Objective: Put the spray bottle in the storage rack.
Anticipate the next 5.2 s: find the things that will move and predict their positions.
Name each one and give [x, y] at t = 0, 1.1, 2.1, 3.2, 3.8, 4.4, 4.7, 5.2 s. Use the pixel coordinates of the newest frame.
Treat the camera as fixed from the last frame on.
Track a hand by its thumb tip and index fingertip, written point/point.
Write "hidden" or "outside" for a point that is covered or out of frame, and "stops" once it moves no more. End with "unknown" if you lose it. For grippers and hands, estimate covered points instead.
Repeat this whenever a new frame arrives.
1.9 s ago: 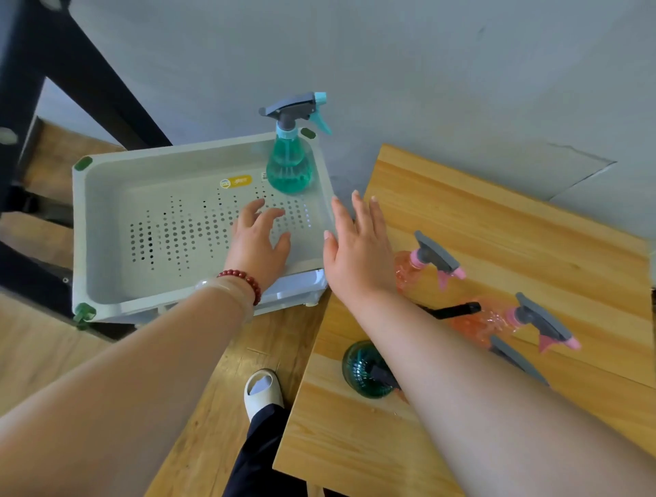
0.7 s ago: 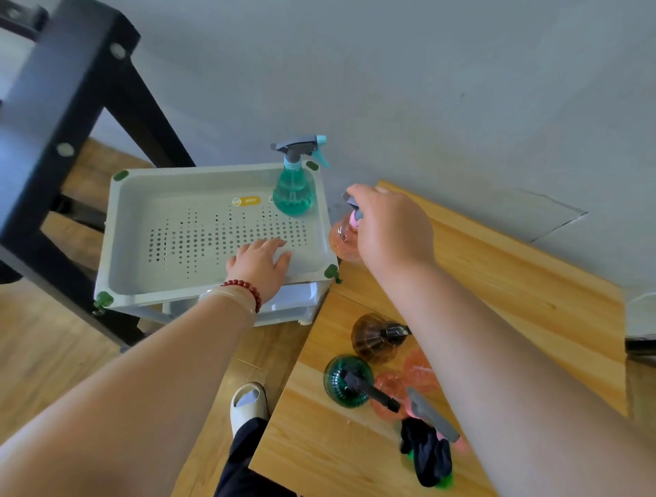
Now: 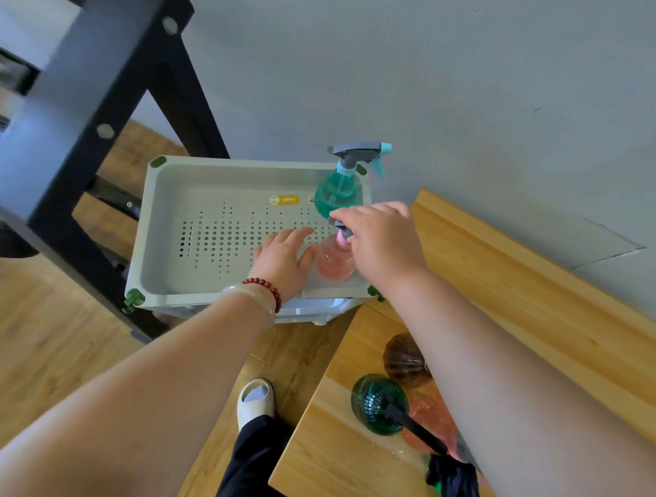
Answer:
clear pink spray bottle with grey and pink trigger: [336, 255] [346, 234] [341, 231] stops
dark green spray bottle with black trigger: [380, 405] [380, 405] [380, 405] [382, 407] [332, 326] [277, 223] [280, 222] [287, 207]
left hand: [312, 244]/[310, 226] [341, 232]/[339, 216] [376, 301]/[372, 267] [407, 418]/[402, 400] [339, 329]/[330, 309] [266, 193]/[264, 196] [271, 194]/[270, 187] [290, 173]/[289, 166]
right hand: [353, 222]/[332, 205] [358, 273]/[381, 243] [423, 301]/[442, 263] [453, 374]/[451, 343] [407, 317]/[409, 280] [337, 269]/[345, 250] [328, 262]/[338, 256] [331, 266]/[335, 272]

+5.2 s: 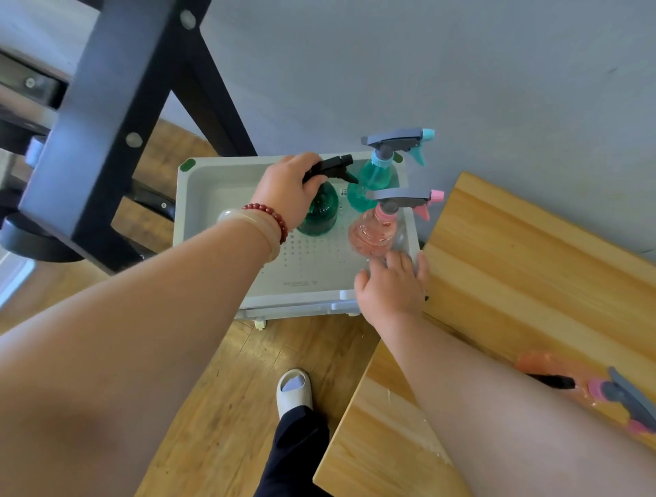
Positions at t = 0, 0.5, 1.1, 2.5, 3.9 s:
dark green spray bottle with black trigger: [318, 205] [325, 191] [329, 193] [325, 184] [325, 184]
brown spray bottle with black trigger: [551, 381] [551, 381] [551, 381] [512, 403] [321, 261]
left hand: [321, 171]/[319, 163] [327, 154]/[329, 143] [325, 174]/[317, 140] [526, 392]/[522, 354] [303, 216]/[307, 197]
right hand: [368, 266]/[372, 272] [370, 263]/[374, 270] [369, 265]/[374, 268] [583, 386]/[565, 375] [380, 296]/[386, 290]

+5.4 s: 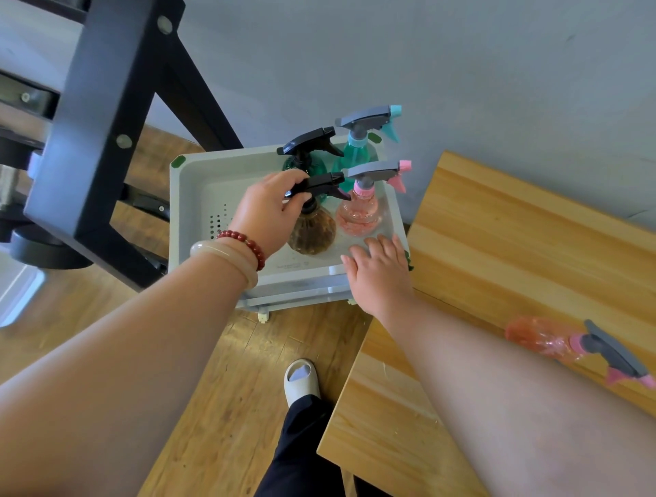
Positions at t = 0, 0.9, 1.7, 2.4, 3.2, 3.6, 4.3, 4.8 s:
coral pink spray bottle with grey trigger: [497, 420] [497, 420] [497, 420] [502, 426] [451, 376] [361, 326] [233, 227] [241, 190]
left hand: [301, 189]/[305, 176] [314, 207]/[296, 161] [451, 346]/[457, 315] [533, 442]/[543, 407] [481, 379]/[470, 373] [371, 323]/[357, 310] [190, 193]/[190, 187] [212, 149]/[211, 151]
right hand: [347, 252]/[355, 254] [360, 258]/[368, 237] [517, 332]/[522, 301] [578, 382]/[573, 356] [542, 353]/[537, 319] [438, 319]/[439, 286] [300, 242]/[314, 213] [271, 187]/[293, 182]

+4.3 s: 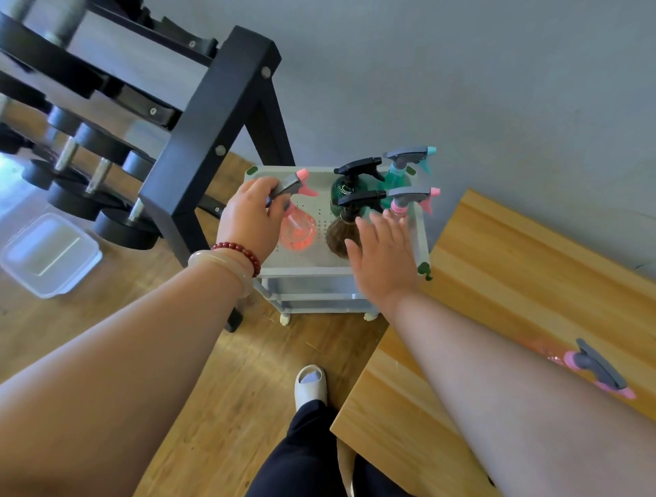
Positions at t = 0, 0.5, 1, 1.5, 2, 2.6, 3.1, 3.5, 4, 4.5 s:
coral pink spray bottle with grey trigger: [295, 223] [298, 198] [308, 195] [313, 198] [306, 189] stops
coral pink spray bottle with grey trigger: [566, 400] [566, 400] [566, 400] [566, 400] [566, 400] [566, 400] [566, 400] [564, 413] [539, 392] [493, 329]
left hand: [285, 190]/[283, 187] [293, 164]/[290, 165] [309, 151]/[308, 151] [308, 165]/[312, 140] [343, 205]/[346, 173] [440, 295]/[446, 260] [523, 383]/[531, 349] [574, 406]/[590, 372] [558, 380]/[552, 366] [503, 311]/[494, 307]
right hand: [351, 237]/[361, 219] [331, 197]/[346, 196] [350, 221]/[360, 215] [335, 204]/[349, 173] [367, 233]/[385, 192] [475, 328]/[499, 290] [597, 373]/[614, 347] [609, 370]/[619, 352] [607, 360]/[607, 344] [552, 321]/[557, 300]

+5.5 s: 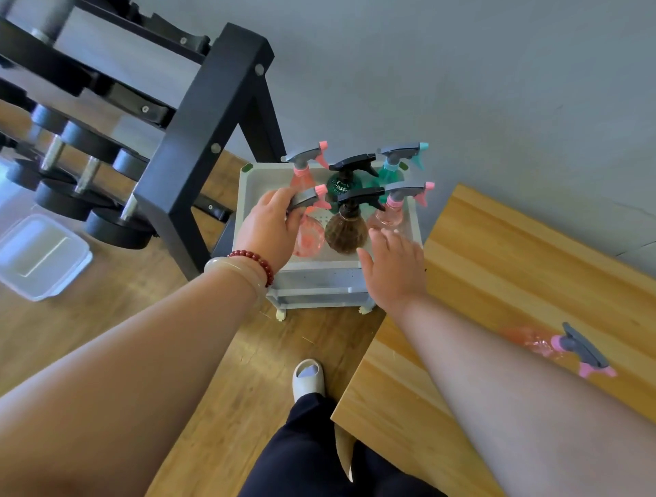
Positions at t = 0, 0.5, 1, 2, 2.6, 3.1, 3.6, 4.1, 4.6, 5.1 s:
clear pink spray bottle with grey and pink trigger: [537, 341] [537, 341] [537, 341] [537, 341] [538, 347] [529, 344] [497, 292] [431, 253] [315, 250] [276, 241]
left hand: [301, 204]/[297, 195] [300, 203]/[302, 202] [307, 199]/[311, 191] [439, 295]/[449, 266] [513, 342]/[523, 311] [496, 334]/[503, 305] [458, 302]/[464, 274] [388, 260]/[387, 228] [319, 258]/[299, 218] [283, 235]/[274, 214]
right hand: [362, 249]/[372, 230] [347, 215]/[359, 180] [349, 217]/[358, 181] [493, 303]/[509, 268] [581, 368]/[592, 325] [585, 357]/[570, 318] [540, 294]/[535, 274] [469, 237]/[460, 216] [331, 228]/[326, 208] [275, 228]/[286, 203]

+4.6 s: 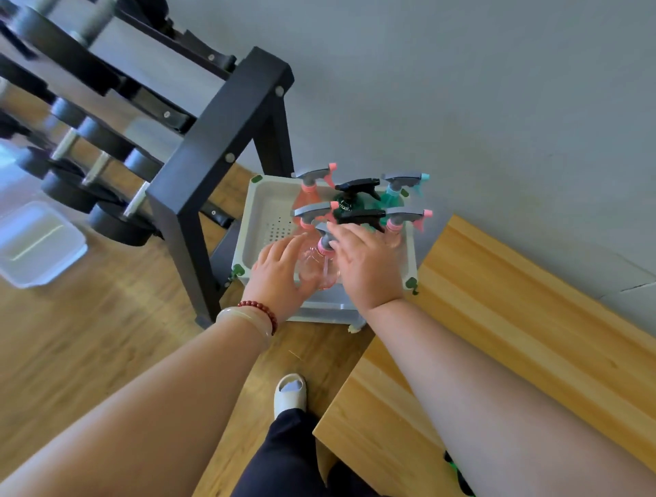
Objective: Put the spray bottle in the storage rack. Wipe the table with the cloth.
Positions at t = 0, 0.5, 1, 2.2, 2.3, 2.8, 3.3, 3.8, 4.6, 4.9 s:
clear pink spray bottle with grey and pink trigger: [317, 263] [282, 251] [269, 230] stops
left hand: [321, 271]/[306, 231] [289, 246]/[282, 225] [274, 221]/[262, 210] [275, 227]/[259, 209] [273, 228]/[257, 210] [282, 247]/[248, 216] [308, 291]/[282, 255] [371, 321]/[362, 280] [424, 403]/[424, 360] [410, 414]/[414, 372]
right hand: [335, 243]/[333, 224] [284, 238]/[296, 216] [311, 264]/[317, 242] [312, 296]/[319, 255] [311, 297]/[318, 254] [312, 300]/[319, 256] [336, 311]/[336, 268] [400, 358]/[408, 312] [447, 450]/[461, 410] [430, 459]/[449, 420]

